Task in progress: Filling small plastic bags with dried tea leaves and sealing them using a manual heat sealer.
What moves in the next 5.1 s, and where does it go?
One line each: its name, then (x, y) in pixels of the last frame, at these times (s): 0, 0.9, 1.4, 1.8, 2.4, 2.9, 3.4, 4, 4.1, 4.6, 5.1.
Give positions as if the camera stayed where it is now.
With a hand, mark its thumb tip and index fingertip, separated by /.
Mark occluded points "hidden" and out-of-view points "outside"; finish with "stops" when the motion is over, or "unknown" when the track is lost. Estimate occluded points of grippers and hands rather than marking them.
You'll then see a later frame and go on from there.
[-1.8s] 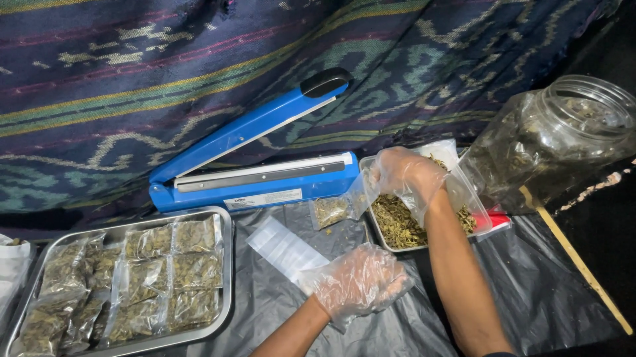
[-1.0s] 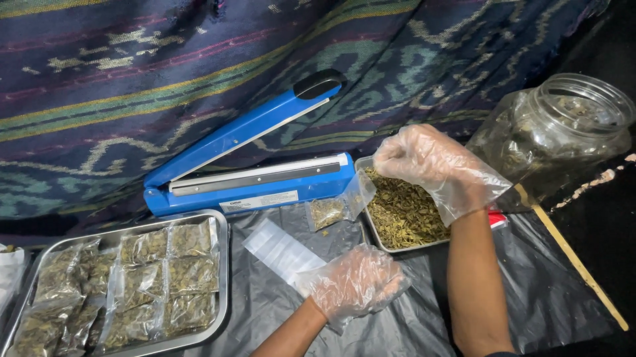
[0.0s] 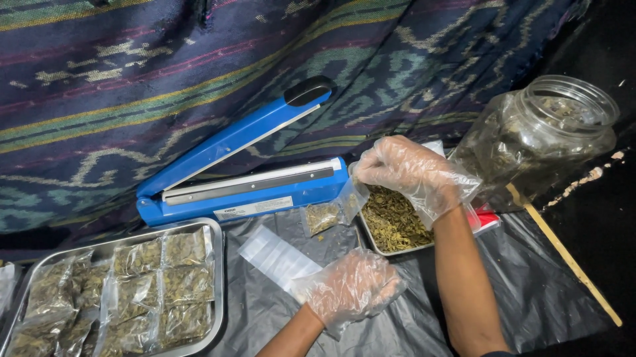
pinch of dried tea leaves: (356, 178) (385, 176) (369, 182) (366, 175) (354, 178) (364, 171) (377, 190) (365, 177) (362, 180) (377, 185) (376, 193)
right hand: (360, 180)/(371, 196) (398, 175)/(402, 180) (378, 185)/(371, 182) (377, 175)/(377, 182) (359, 179)/(368, 186) (375, 172)/(386, 178) (385, 193)/(389, 191) (372, 177)/(378, 185) (368, 180)/(373, 187) (380, 185)/(383, 188) (387, 192)/(390, 185)

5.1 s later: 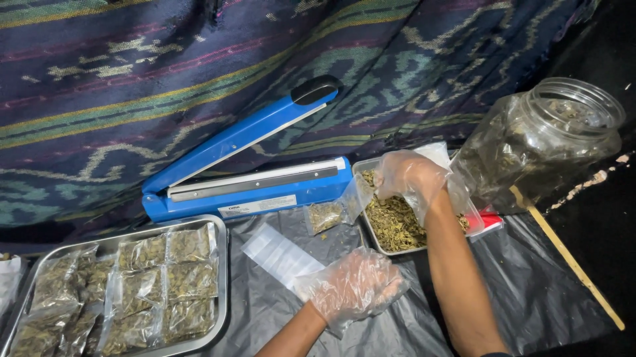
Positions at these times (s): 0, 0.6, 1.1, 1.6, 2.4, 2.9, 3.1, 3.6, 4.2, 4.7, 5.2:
pinch of dried tea leaves: (379, 192) (375, 175) (372, 175) (371, 182) (375, 172) (371, 181) (361, 185) (378, 181) (378, 190) (377, 179) (366, 181)
left hand: (391, 281)/(384, 288) (386, 282)/(384, 289) (387, 283)/(385, 289) (388, 283)/(382, 292) (387, 282)/(387, 287) (390, 284)/(385, 291) (388, 283)/(382, 291) (390, 287)/(382, 296) (389, 287)/(380, 299) (378, 269)/(375, 278) (387, 282)/(385, 289)
right hand: (390, 192)/(394, 185) (371, 172)/(381, 186) (380, 172)/(396, 179) (381, 189)/(376, 191) (383, 168)/(390, 179) (376, 177)/(397, 181) (361, 182)/(387, 189) (391, 178)/(399, 180) (392, 186)/(394, 182) (386, 176)/(398, 179) (372, 179)/(389, 183)

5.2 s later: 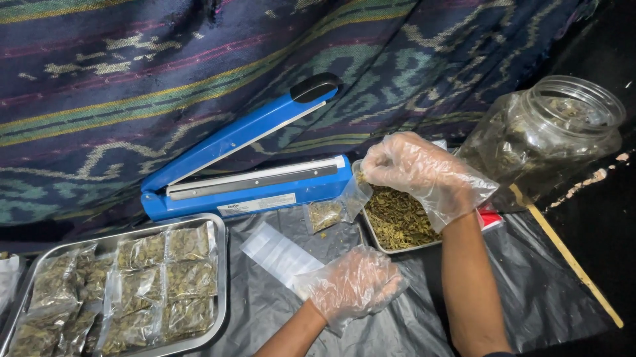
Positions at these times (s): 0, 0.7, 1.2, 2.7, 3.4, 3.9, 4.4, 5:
pinch of dried tea leaves: (365, 178) (372, 172) (373, 180) (364, 176) (365, 182) (374, 188) (381, 177) (372, 176)
right hand: (371, 176)/(387, 181) (381, 170)/(397, 171) (380, 189)/(378, 189) (374, 173)/(393, 174) (371, 196)/(379, 191) (385, 185)/(381, 189) (388, 175)/(397, 187) (378, 172)/(393, 180)

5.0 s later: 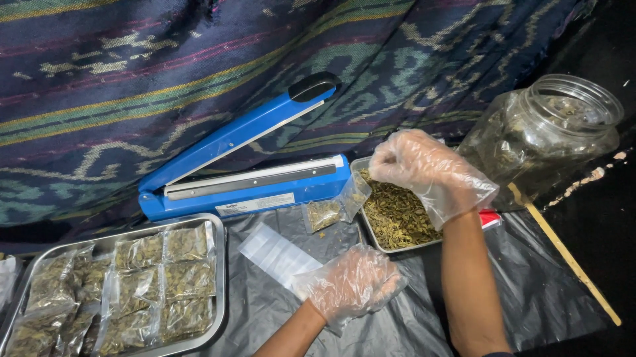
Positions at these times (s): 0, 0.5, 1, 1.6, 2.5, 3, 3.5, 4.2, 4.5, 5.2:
pinch of dried tea leaves: (373, 176) (368, 172) (386, 170) (384, 176) (362, 169) (370, 175) (367, 176) (370, 183) (367, 184) (376, 188)
right hand: (378, 171)/(394, 179) (368, 165)/(372, 178) (395, 172)/(404, 174) (397, 177)/(401, 177) (364, 169)/(360, 170) (377, 176)/(382, 181) (380, 174)/(384, 177) (376, 183)/(378, 189) (370, 183)/(368, 186) (378, 190)/(377, 193)

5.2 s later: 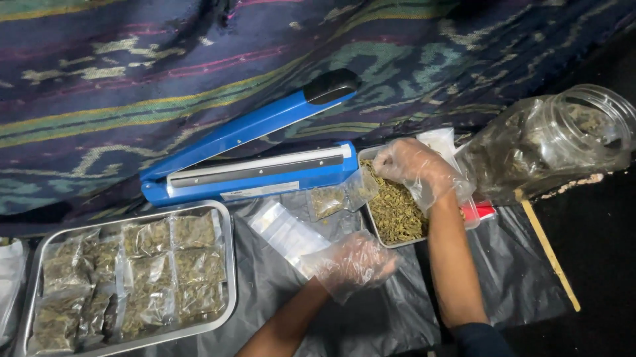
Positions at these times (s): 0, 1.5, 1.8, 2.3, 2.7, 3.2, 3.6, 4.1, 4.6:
pinch of dried tea leaves: (377, 170) (382, 169) (378, 175) (385, 169) (387, 161) (360, 182) (361, 176) (383, 167) (378, 171)
left hand: (381, 277)/(378, 279) (365, 248)/(372, 281) (367, 250)/(372, 279) (373, 257)/(381, 273) (364, 248)/(364, 274) (360, 231)/(376, 262) (360, 226)/(385, 245) (353, 229)/(381, 248) (369, 246)/(370, 276)
right hand: (379, 173)/(377, 175) (383, 170)/(383, 171) (385, 180)/(377, 179) (381, 166)/(388, 177) (390, 160)/(389, 166) (360, 181)/(386, 186) (365, 175)/(368, 179) (386, 168)/(405, 175) (391, 166)/(391, 173)

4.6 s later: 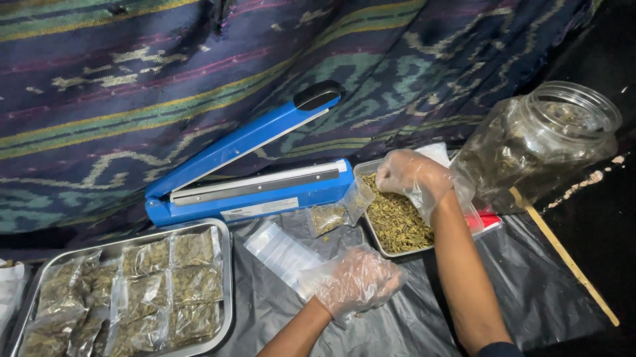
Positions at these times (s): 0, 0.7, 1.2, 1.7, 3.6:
pinch of dried tea leaves: (380, 186) (368, 187) (376, 174) (371, 180) (387, 178)
left hand: (378, 262)/(381, 294) (387, 289)/(382, 295) (374, 260)/(378, 293) (372, 255)/(383, 292) (372, 255)/(376, 282)
right hand: (393, 181)/(393, 186) (371, 181)/(398, 184) (381, 170)/(398, 177) (382, 188)/(383, 193) (395, 179)/(405, 181)

